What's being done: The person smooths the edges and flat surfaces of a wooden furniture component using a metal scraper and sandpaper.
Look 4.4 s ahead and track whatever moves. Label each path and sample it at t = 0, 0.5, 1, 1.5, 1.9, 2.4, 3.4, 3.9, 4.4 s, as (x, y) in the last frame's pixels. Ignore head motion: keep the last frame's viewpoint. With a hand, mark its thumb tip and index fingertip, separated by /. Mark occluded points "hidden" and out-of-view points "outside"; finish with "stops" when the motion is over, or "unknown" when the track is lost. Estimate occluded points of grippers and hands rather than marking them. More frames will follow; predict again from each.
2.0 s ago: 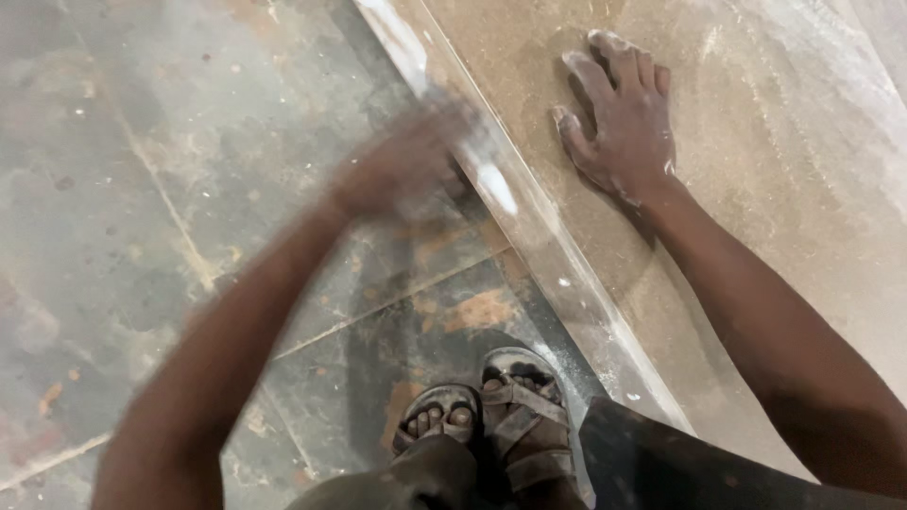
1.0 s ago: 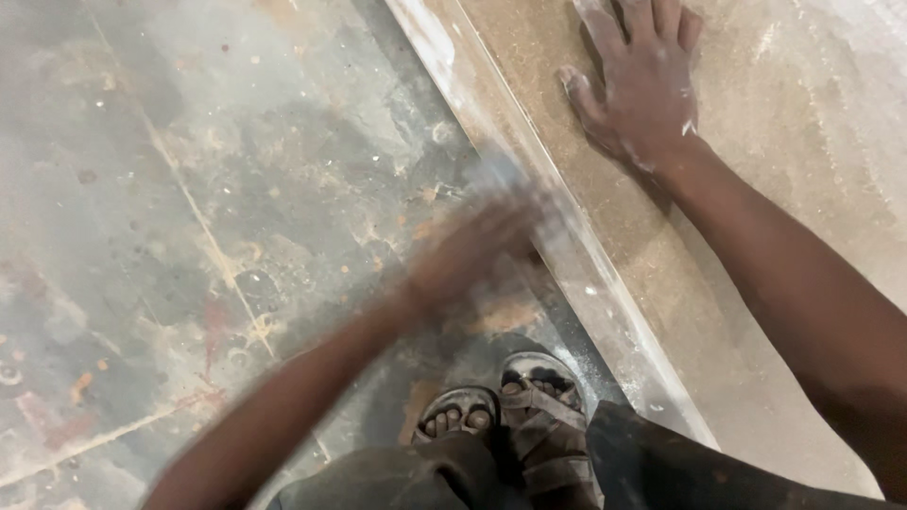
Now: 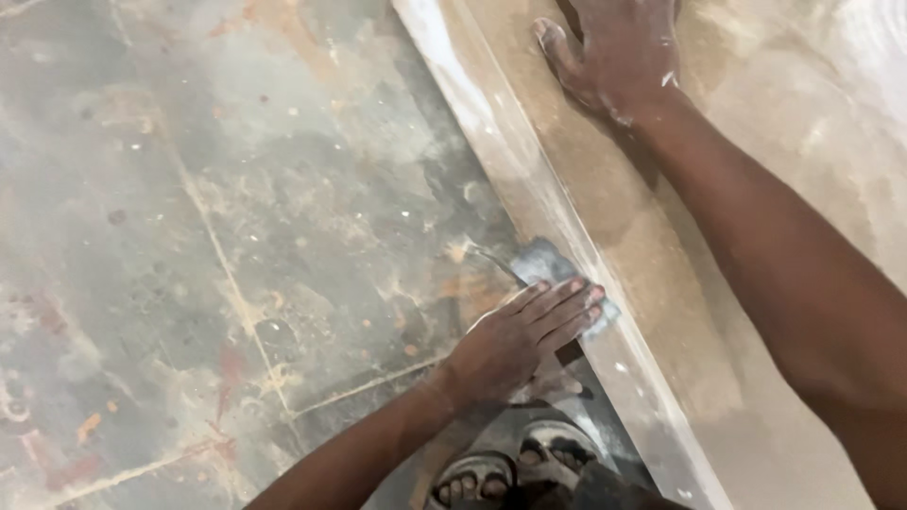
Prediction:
folded blue-grey sandpaper: (563, 286) (532, 207) (469, 158) (440, 139) (363, 46) (403, 108) (363, 64) (359, 73) (430, 139)
left hand: (568, 340)/(582, 262) (546, 278)/(547, 199) (488, 200)/(486, 133) (488, 194)/(474, 126) (447, 112)/(399, 28) (481, 152)/(449, 84) (445, 127)/(422, 61) (466, 128)/(423, 65) (488, 196)/(458, 125)
right hand: (542, 32)/outside (536, 40)/outside (524, 41)/outside (518, 51)/outside (515, 49)/outside (516, 54)/outside (527, 41)/outside stops

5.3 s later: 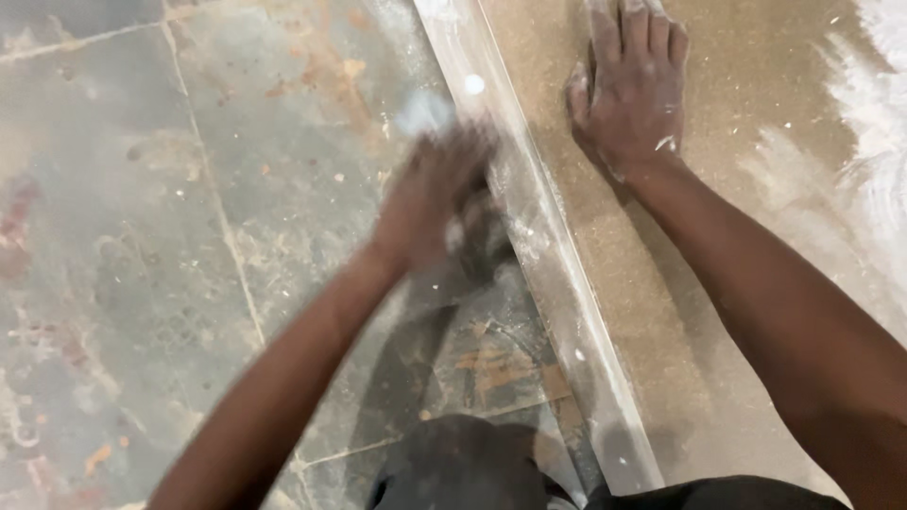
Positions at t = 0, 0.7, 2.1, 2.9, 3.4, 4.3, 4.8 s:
folded blue-grey sandpaper: (442, 122) (478, 135) (421, 70) (445, 43) (491, 161) outside outside
left hand: (463, 179)/(484, 111) (511, 208)/(520, 138) (501, 150)/(477, 87) (480, 147)/(496, 82) (454, 237)/(510, 189) outside outside
right hand: (584, 76)/(615, 10) (556, 110)/(567, 62) (555, 138)/(562, 99) (552, 144)/(558, 106) (547, 142)/(553, 102) (564, 147)/(585, 106) (598, 119)/(629, 93)

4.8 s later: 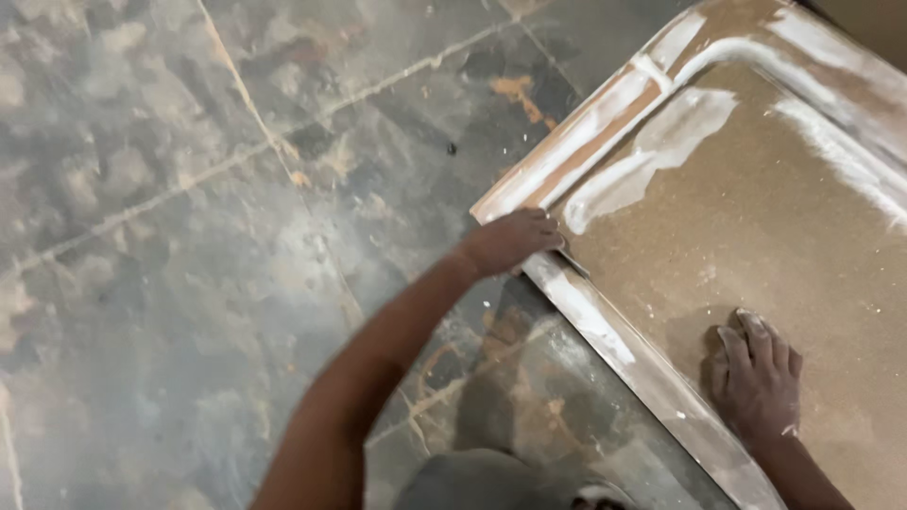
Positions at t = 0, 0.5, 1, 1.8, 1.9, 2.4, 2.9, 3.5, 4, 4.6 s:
folded blue-grey sandpaper: (556, 248) (584, 285) (607, 309) (580, 257) (595, 287) (584, 278) (547, 248) (583, 258) (570, 230) (653, 227)
left hand: (530, 249)/(563, 247) (563, 282)/(588, 276) (586, 301)/(609, 294) (555, 260)/(587, 247) (562, 271)/(596, 266) (559, 276)/(583, 264) (540, 255)/(557, 241) (562, 251)/(584, 237) (544, 229)/(572, 217) (638, 246)/(646, 242)
right hand: (716, 356)/(728, 332) (700, 346)/(712, 323) (701, 341)/(711, 321) (704, 333)/(711, 317) (685, 324)/(694, 309) (671, 276)/(676, 257) (658, 307)/(665, 298) (684, 280)/(689, 256) (675, 290)/(677, 262) (646, 245)/(652, 224)

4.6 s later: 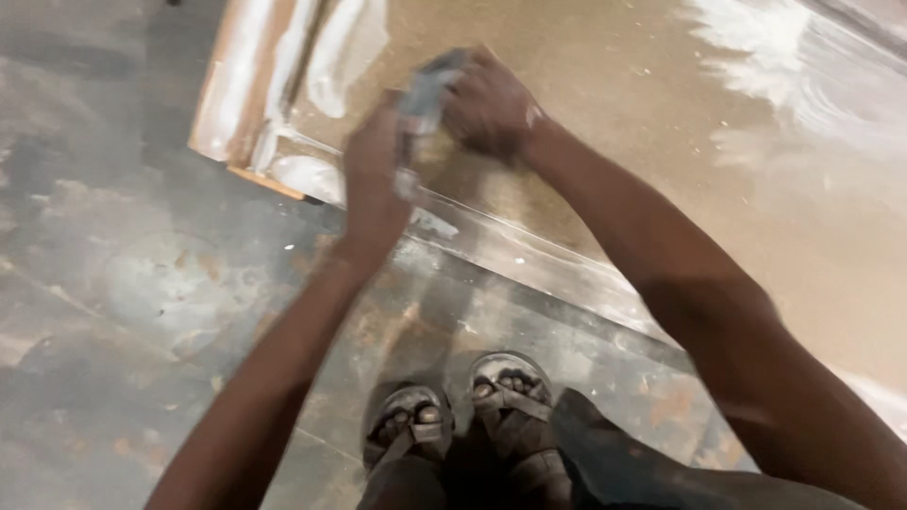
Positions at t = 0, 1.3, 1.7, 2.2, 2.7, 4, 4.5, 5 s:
folded blue-grey sandpaper: (431, 93) (608, 108) (369, 148) (404, 158) (390, 151) (609, 287) (356, 175) (502, 236)
left hand: (414, 127)/(422, 117) (538, 138)/(558, 112) (349, 168)/(360, 138) (378, 174)/(385, 146) (363, 164)/(389, 146) (362, 199)/(370, 154) (303, 169)/(277, 110) (291, 151)/(256, 106)
right hand: (446, 115)/(439, 90) (433, 98)/(422, 67) (501, 109)/(494, 74) (501, 116)/(493, 80) (509, 116)/(503, 83) (597, 312)/(582, 287) (336, 215)/(338, 166) (458, 269)/(474, 216)

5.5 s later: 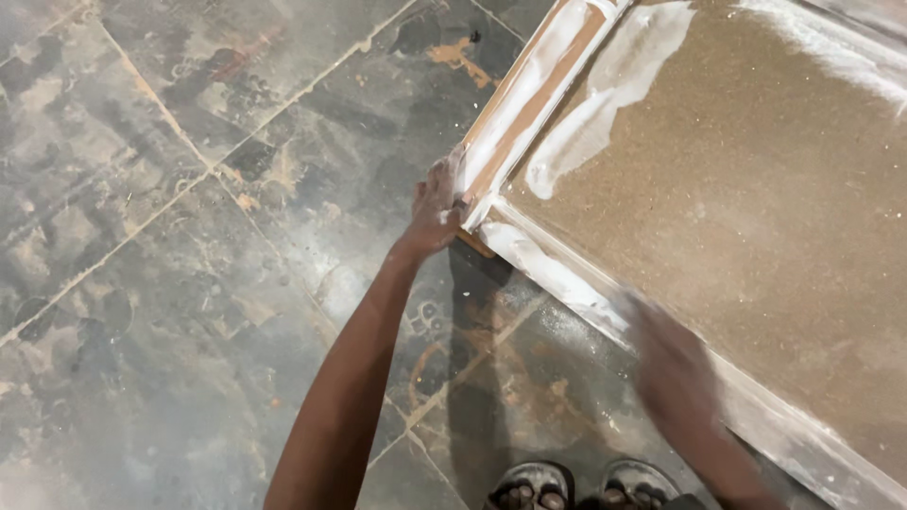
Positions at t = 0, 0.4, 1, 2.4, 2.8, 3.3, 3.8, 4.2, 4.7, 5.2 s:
folded blue-grey sandpaper: (645, 320) (551, 271) (561, 269) (595, 295) (522, 230) (517, 241) (535, 239) (626, 326) (661, 363) (646, 323)
left hand: (467, 204)/(455, 151) (466, 203)/(451, 153) (476, 200)/(459, 171) (466, 192)/(452, 154) (473, 190)/(447, 159) (473, 212)/(446, 159) (470, 214)/(449, 167) (469, 219)/(449, 166) (477, 221)/(455, 170) (479, 212)/(461, 166)
right hand: (655, 354)/(623, 301) (518, 314)/(530, 263) (518, 311)/(529, 259) (552, 331)/(559, 280) (493, 287)/(501, 230) (490, 302)/(501, 254) (494, 294)/(511, 238) (552, 350)/(585, 299) (579, 378)/(604, 324) (573, 346)/(603, 296)

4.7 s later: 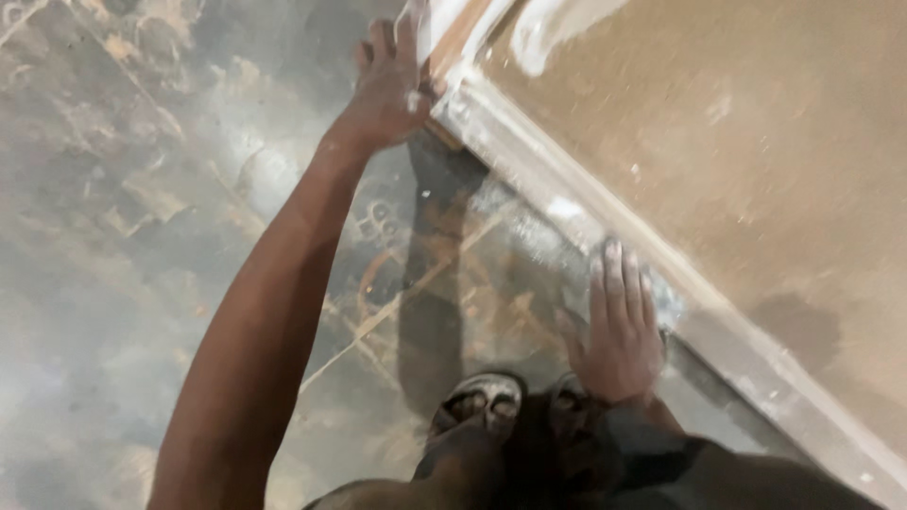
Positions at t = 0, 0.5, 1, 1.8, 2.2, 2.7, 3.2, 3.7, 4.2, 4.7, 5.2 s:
folded blue-grey sandpaper: (638, 286) (630, 242) (614, 246) (589, 210) (513, 130) (710, 339) (593, 224) (501, 127) (490, 86) (503, 72) (475, 121)
left hand: (438, 94)/(410, 14) (440, 81)/(418, 6) (436, 100)/(419, 29) (445, 95)/(431, 25) (441, 95)/(428, 27) (444, 93)/(432, 21) (431, 95)/(411, 22) (426, 89)/(419, 17) (425, 94)/(427, 13) (385, 124)/(391, 44) (451, 53)/(438, 34)
right hand: (544, 296)/(581, 239) (543, 263)/(585, 206) (522, 266)/(559, 214) (523, 248)/(553, 194) (472, 200)/(489, 136) (604, 314)/(637, 264) (527, 261)/(554, 204) (455, 197)/(461, 120) (530, 115)/(476, 109) (531, 103)/(478, 125) (501, 162)/(465, 156)

